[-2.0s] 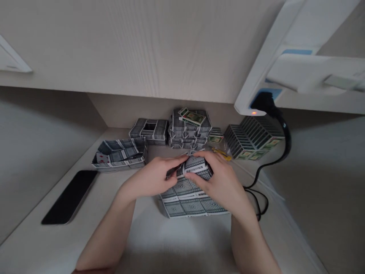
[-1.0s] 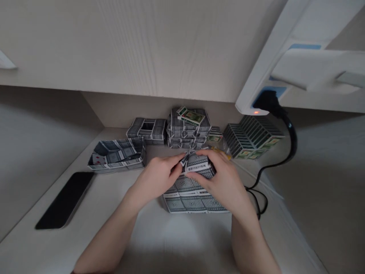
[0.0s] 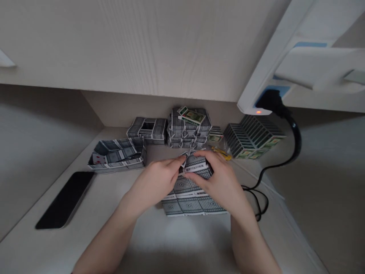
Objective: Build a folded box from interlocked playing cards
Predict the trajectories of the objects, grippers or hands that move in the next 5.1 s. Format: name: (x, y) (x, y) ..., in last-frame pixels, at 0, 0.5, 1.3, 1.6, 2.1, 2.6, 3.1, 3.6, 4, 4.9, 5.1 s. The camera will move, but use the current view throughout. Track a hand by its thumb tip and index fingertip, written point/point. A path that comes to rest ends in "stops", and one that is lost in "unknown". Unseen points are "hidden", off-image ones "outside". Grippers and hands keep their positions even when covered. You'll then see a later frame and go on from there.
partly built playing-card box: (191, 189) (192, 189) (193, 177) (193, 183) (189, 197) (195, 192) (195, 187) (193, 186) (192, 185) (187, 185) (186, 183)
left hand: (176, 170)/(187, 160) (176, 170)/(183, 167) (184, 167)/(187, 152) (173, 174)/(175, 159) (165, 206)/(170, 197) (170, 207)/(177, 197) (173, 204)/(179, 190) (170, 202)/(177, 187) (170, 201)/(177, 190) (172, 192)/(175, 188) (171, 191)/(174, 187)
right hand: (188, 174)/(194, 156) (189, 172)/(195, 155) (192, 173)/(193, 155) (182, 188)/(173, 175) (167, 225)/(169, 204) (178, 197)/(173, 188) (179, 192)/(175, 188) (179, 188)/(175, 189) (176, 189)/(179, 199) (180, 184)/(177, 182) (179, 182)/(177, 184)

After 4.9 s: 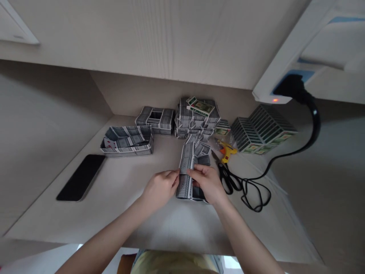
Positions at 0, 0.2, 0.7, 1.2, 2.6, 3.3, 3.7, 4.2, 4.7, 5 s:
partly built playing-card box: (192, 172) (191, 170) (190, 167) (187, 168) (174, 176) (182, 176) (184, 174) (194, 174) (194, 162) (193, 160)
left hand: (177, 177)/(180, 174) (177, 176)/(179, 173) (175, 177)/(180, 171) (178, 167)/(181, 159) (156, 168)/(155, 160) (169, 163)/(167, 151) (165, 194)/(177, 185) (188, 177)/(186, 165) (189, 148)/(186, 153) (186, 137)/(181, 150)
right hand: (186, 170)/(182, 169) (185, 168)/(183, 170) (185, 166)/(184, 169) (187, 168)/(184, 164) (192, 171)/(189, 166) (192, 174)/(191, 169) (178, 200)/(177, 203) (194, 171)/(192, 172) (198, 147)/(197, 154) (200, 143)/(199, 151)

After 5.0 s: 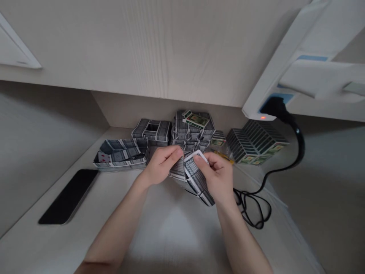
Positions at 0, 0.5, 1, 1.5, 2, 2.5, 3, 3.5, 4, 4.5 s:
partly built playing-card box: (190, 175) (185, 173) (185, 173) (186, 174) (186, 179) (182, 173) (179, 174) (179, 176) (178, 177) (175, 174)
left hand: (182, 152)/(178, 164) (179, 147)/(171, 160) (178, 148)/(171, 161) (183, 149)/(173, 162) (189, 155)/(176, 166) (186, 154)/(172, 165) (185, 158)/(168, 167) (188, 159)/(171, 169) (186, 157)/(170, 168) (184, 157)/(169, 167)
right hand: (197, 158)/(195, 166) (198, 157)/(196, 164) (198, 157)/(196, 166) (196, 158)/(198, 168) (193, 164)/(194, 174) (185, 173)/(186, 177) (183, 181)/(185, 183) (182, 185)/(183, 188) (181, 180)/(184, 185) (182, 175)/(192, 185)

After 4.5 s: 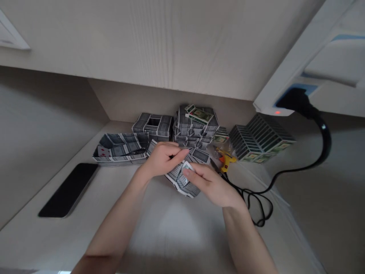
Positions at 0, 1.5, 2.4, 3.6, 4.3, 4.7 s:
partly built playing-card box: (177, 171) (175, 171) (179, 169) (182, 163) stops
left hand: (187, 154)/(171, 163) (186, 155)/(168, 163) (190, 152)/(178, 164) (186, 142)/(174, 157) (187, 142)/(177, 158) (171, 133)/(172, 147)
right hand: (185, 172)/(195, 182) (181, 181)/(183, 184) (183, 169)/(192, 175) (186, 181)/(187, 150) (179, 185)/(182, 152) (186, 189)/(191, 145)

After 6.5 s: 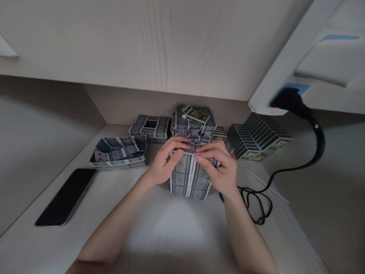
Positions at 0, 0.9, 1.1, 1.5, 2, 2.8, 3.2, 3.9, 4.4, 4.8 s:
partly built playing-card box: (191, 174) (184, 187) (182, 187) (183, 193) (179, 193) (170, 202) (171, 203) (171, 200) (168, 198) (167, 198)
red hearts playing card: hidden (199, 156) (199, 156) (199, 156) (199, 156) (198, 156) (198, 157) (193, 159) (196, 167) (194, 170)
left hand: (183, 152)/(190, 149) (162, 170)/(166, 162) (162, 181)/(157, 160) (159, 187)/(165, 169) (155, 182)/(161, 171) (152, 180)/(155, 176) (176, 181)/(179, 173) (180, 178)/(183, 177) (177, 173)/(175, 177) (174, 173)/(174, 176)
right hand: (199, 159)/(198, 160) (203, 163)/(200, 160) (206, 169)/(207, 158) (202, 176)/(200, 171) (196, 174)/(194, 172) (201, 165)/(197, 162) (204, 162)/(201, 154) (197, 164)/(199, 159) (198, 172)/(200, 169) (196, 171)/(198, 170)

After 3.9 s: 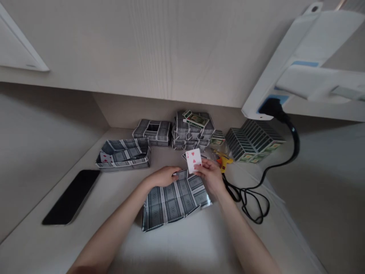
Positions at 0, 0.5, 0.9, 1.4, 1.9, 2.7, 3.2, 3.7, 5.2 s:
red hearts playing card: (194, 161) (196, 168) (194, 171) (192, 172) (192, 176) (193, 178) (192, 178) (193, 177) (191, 175)
left hand: (181, 179)/(183, 178) (178, 174)/(176, 178) (176, 174)/(176, 177) (176, 175)/(176, 177) (178, 178)/(179, 178) stops
right hand: (197, 165)/(199, 161) (198, 173)/(200, 171) (196, 173)/(198, 172) (196, 174)/(196, 173) (197, 175)/(197, 176) (195, 175)/(194, 176) (195, 175)/(194, 175) (194, 175)/(192, 175) (194, 174)/(195, 169)

